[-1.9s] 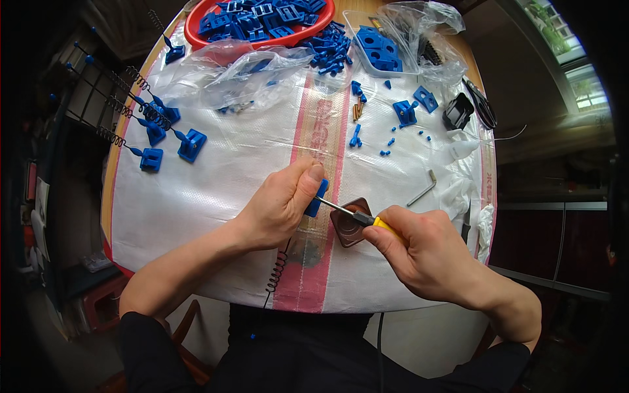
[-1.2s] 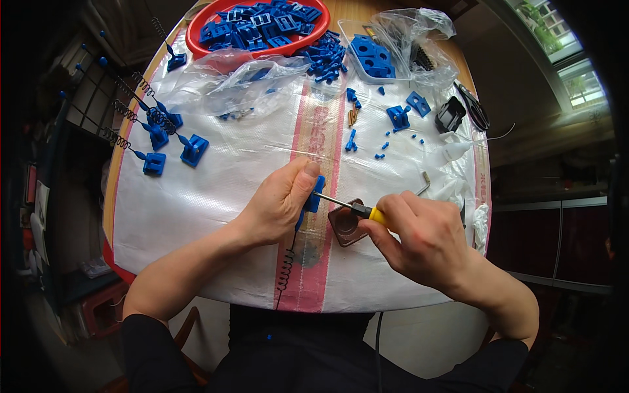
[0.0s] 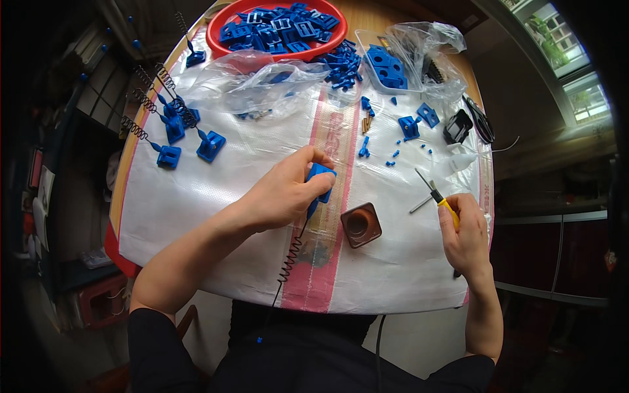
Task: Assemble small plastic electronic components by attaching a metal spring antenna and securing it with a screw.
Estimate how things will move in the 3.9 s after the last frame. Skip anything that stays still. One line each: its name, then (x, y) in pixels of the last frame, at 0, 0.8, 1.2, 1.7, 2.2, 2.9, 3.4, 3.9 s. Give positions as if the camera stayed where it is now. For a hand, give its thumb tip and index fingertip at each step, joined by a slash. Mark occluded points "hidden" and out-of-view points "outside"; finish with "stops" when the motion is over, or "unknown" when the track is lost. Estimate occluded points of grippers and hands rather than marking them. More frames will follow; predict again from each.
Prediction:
spring antenna on blue base: (319, 185) (293, 189) (295, 193) (296, 205) (293, 206) (283, 180) stops
yellow-handled screwdriver: (442, 203) (412, 228) stops
left hand: (333, 174)/(331, 170) (294, 166)/(301, 182) (298, 189)/(320, 167) (314, 219)/(329, 196) (305, 222)/(326, 199) (302, 171)/(315, 170) (296, 163)/(307, 169) (298, 167)/(308, 169)
right hand: (445, 207)/(449, 204) (351, 240)/(345, 220) (319, 233)/(322, 221) (329, 225)/(325, 217) (321, 199)/(317, 187) (307, 152)/(299, 146) (300, 158)/(293, 147) (308, 149)/(300, 145)

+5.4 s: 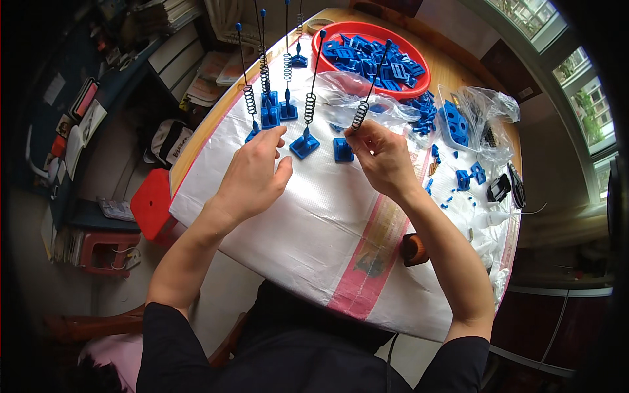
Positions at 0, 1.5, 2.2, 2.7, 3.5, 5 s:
spring antenna on blue base: (305, 145) (354, 212) (312, 154) (320, 138) stops
left hand: (285, 157)/(282, 128) (358, 214)/(367, 203) (323, 153)/(323, 146) (319, 138)/(316, 131) (270, 100)/(271, 85) (264, 116)/(266, 110)
right hand: (351, 141)/(348, 133) (364, 206)/(364, 195) (327, 148)/(327, 139) (333, 179)/(340, 159) (422, 236)/(429, 218) (436, 238)/(441, 223)

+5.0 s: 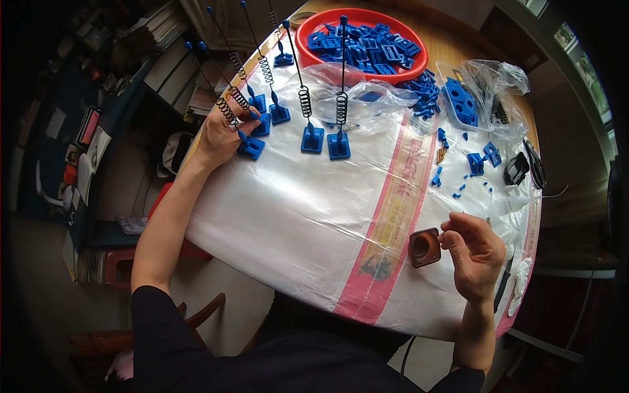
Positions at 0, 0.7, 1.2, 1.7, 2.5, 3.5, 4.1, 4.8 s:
spring antenna on blue base: (260, 125) (227, 118) (180, 175) (365, 222) (368, 227) (362, 212) (233, 203) (238, 130)
yellow-handled screwdriver: (472, 255) (472, 255) (470, 254) (435, 269) (423, 260) (410, 264) (469, 255) (462, 241)
left hand: (254, 122)/(255, 116) (220, 112)/(222, 111) (169, 174)/(170, 162) (371, 204)/(386, 214) (383, 202)/(388, 227) (384, 216)/(379, 220) (221, 189)/(239, 183) (240, 114)/(233, 113)
right hand: (446, 235)/(451, 218) (480, 234)/(487, 216) (470, 267)/(479, 259) (441, 287)/(457, 272) (439, 280)/(443, 264) (412, 281)/(421, 258) (468, 270)/(474, 253) (464, 254)/(466, 241)

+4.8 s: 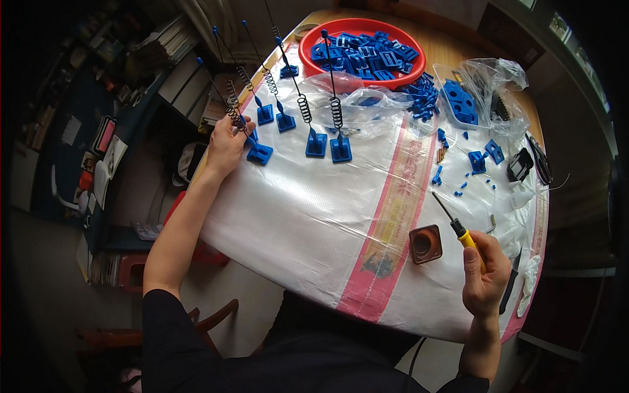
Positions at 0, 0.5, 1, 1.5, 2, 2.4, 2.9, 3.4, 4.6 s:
spring antenna on blue base: (285, 122) (285, 122) (285, 122) (285, 122) (286, 125) (281, 155) (393, 241) (418, 227) (405, 219)
yellow-handled screwdriver: (464, 236) (461, 237) (467, 235) (465, 241) (465, 243) (464, 243) (459, 246) (475, 259) (449, 256)
left hand: (251, 123)/(244, 122) (261, 126)/(252, 126) (210, 136)/(210, 132) (284, 106)/(263, 91) (283, 111)/(277, 110) (272, 134)/(271, 135) (390, 237)/(390, 221) (412, 224)/(416, 215) (401, 223)/(403, 216)
right hand: (466, 249)/(469, 236) (463, 248)/(465, 236) (467, 247)/(471, 234) (464, 250)/(467, 236) (463, 253)/(467, 238) (462, 253)/(464, 240) (442, 258)/(447, 240) (465, 269)/(475, 252) (446, 270)/(455, 249)

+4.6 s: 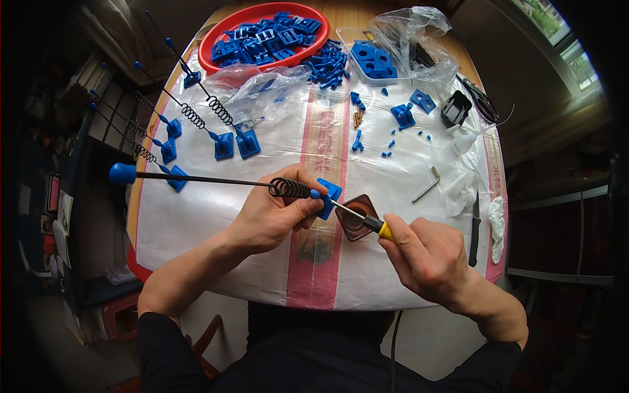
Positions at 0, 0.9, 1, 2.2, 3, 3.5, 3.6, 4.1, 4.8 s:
spring antenna on blue base: (325, 198) (305, 198) (304, 199) (301, 184) (315, 191) (319, 188) (320, 188) (321, 191) (225, 198)
yellow-handled screwdriver: (379, 228) (351, 236) (348, 235) (362, 220) (391, 232) (409, 240) stops
left hand: (322, 203)/(323, 195) (313, 175)/(323, 192) (311, 174)/(323, 193) (305, 159)/(319, 174) (335, 204)/(333, 162) (328, 200)/(335, 169) (329, 201)/(337, 171) (333, 201)/(342, 181) (229, 196)/(226, 177)
right hand: (388, 241)/(390, 217) (363, 248)/(367, 220) (365, 246)/(367, 219) (371, 231)/(379, 218) (342, 203)/(346, 168) (347, 184)/(344, 176) (347, 184)/(345, 178) (344, 187)/(341, 182) (285, 211)/(290, 171)

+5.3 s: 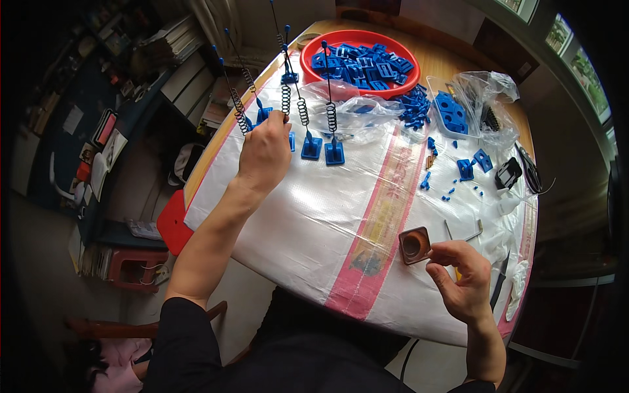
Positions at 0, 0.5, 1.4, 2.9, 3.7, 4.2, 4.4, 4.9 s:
spring antenna on blue base: (334, 152) (334, 152) (334, 152) (334, 152) (311, 150) stops
spring antenna on blue base: (289, 140) (289, 127) hidden (292, 126) stops
left hand: (287, 126)/(282, 123) (286, 113)/(278, 112) (310, 138)/(312, 136) (292, 161)/(288, 138) (311, 136)/(309, 137) (307, 137)/(304, 133) (305, 148)/(303, 133) (251, 164)/(236, 137)
right hand: (427, 267)/(434, 248) (443, 270)/(450, 257) (445, 267)/(450, 256) (446, 268)/(451, 257) (449, 263)/(451, 252) (451, 262)/(453, 251) (450, 261)/(452, 251) (454, 258)/(457, 249)

